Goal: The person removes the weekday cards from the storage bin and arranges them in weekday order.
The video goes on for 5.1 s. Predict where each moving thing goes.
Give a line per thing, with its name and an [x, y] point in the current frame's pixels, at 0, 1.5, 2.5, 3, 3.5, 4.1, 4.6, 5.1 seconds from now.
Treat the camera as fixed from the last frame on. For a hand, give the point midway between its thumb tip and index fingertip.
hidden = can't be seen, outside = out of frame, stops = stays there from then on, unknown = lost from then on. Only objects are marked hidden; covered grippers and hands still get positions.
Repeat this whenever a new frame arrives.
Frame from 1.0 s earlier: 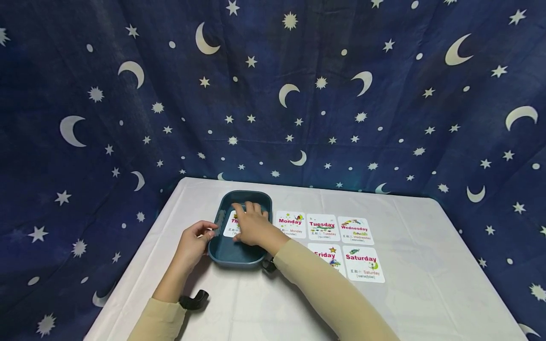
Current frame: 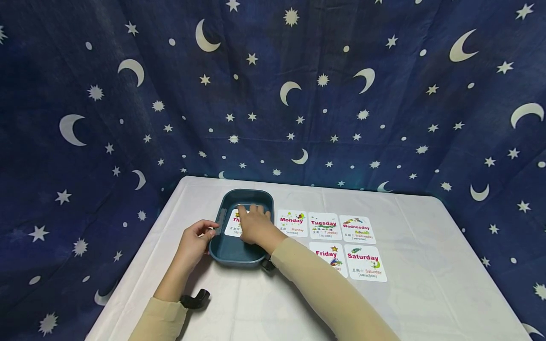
Thursday card: [242, 224] [241, 223] [239, 225] [238, 226] [238, 229] [242, 224] [248, 221] [266, 224]
right hand: [240, 222] [239, 223] [242, 219] [245, 218] [245, 216] [250, 212] [260, 208] [279, 210]

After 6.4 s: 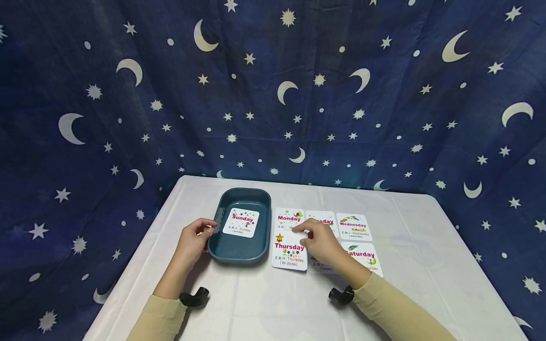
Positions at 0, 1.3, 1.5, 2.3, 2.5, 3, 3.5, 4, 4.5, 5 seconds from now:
right hand: [299, 238] [298, 244] [298, 244] [296, 231] [293, 228] [282, 220] [269, 216] [257, 214] [245, 213] [234, 216]

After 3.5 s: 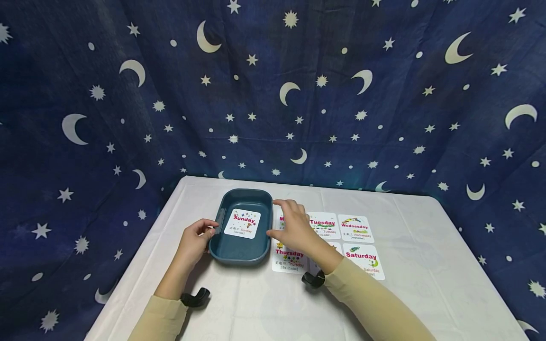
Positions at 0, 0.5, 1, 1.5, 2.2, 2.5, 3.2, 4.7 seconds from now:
right hand: [271, 217] [258, 215] [246, 214] [236, 216] [233, 218] [234, 218] [238, 222] [242, 217]

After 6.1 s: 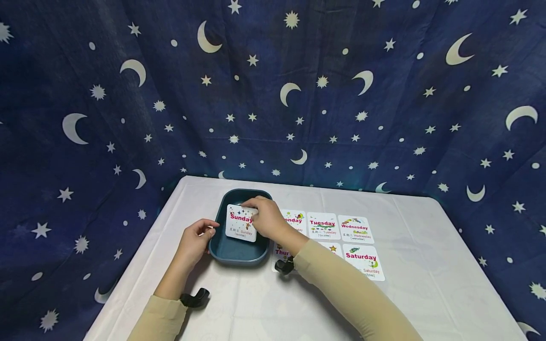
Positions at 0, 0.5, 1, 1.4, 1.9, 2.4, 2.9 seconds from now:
Sunday card: [241, 223] [248, 222] [262, 224] [273, 236] [285, 260] [288, 278] [287, 294]
right hand: [249, 211] [258, 209] [273, 213] [283, 223] [295, 247] [297, 265] [295, 281]

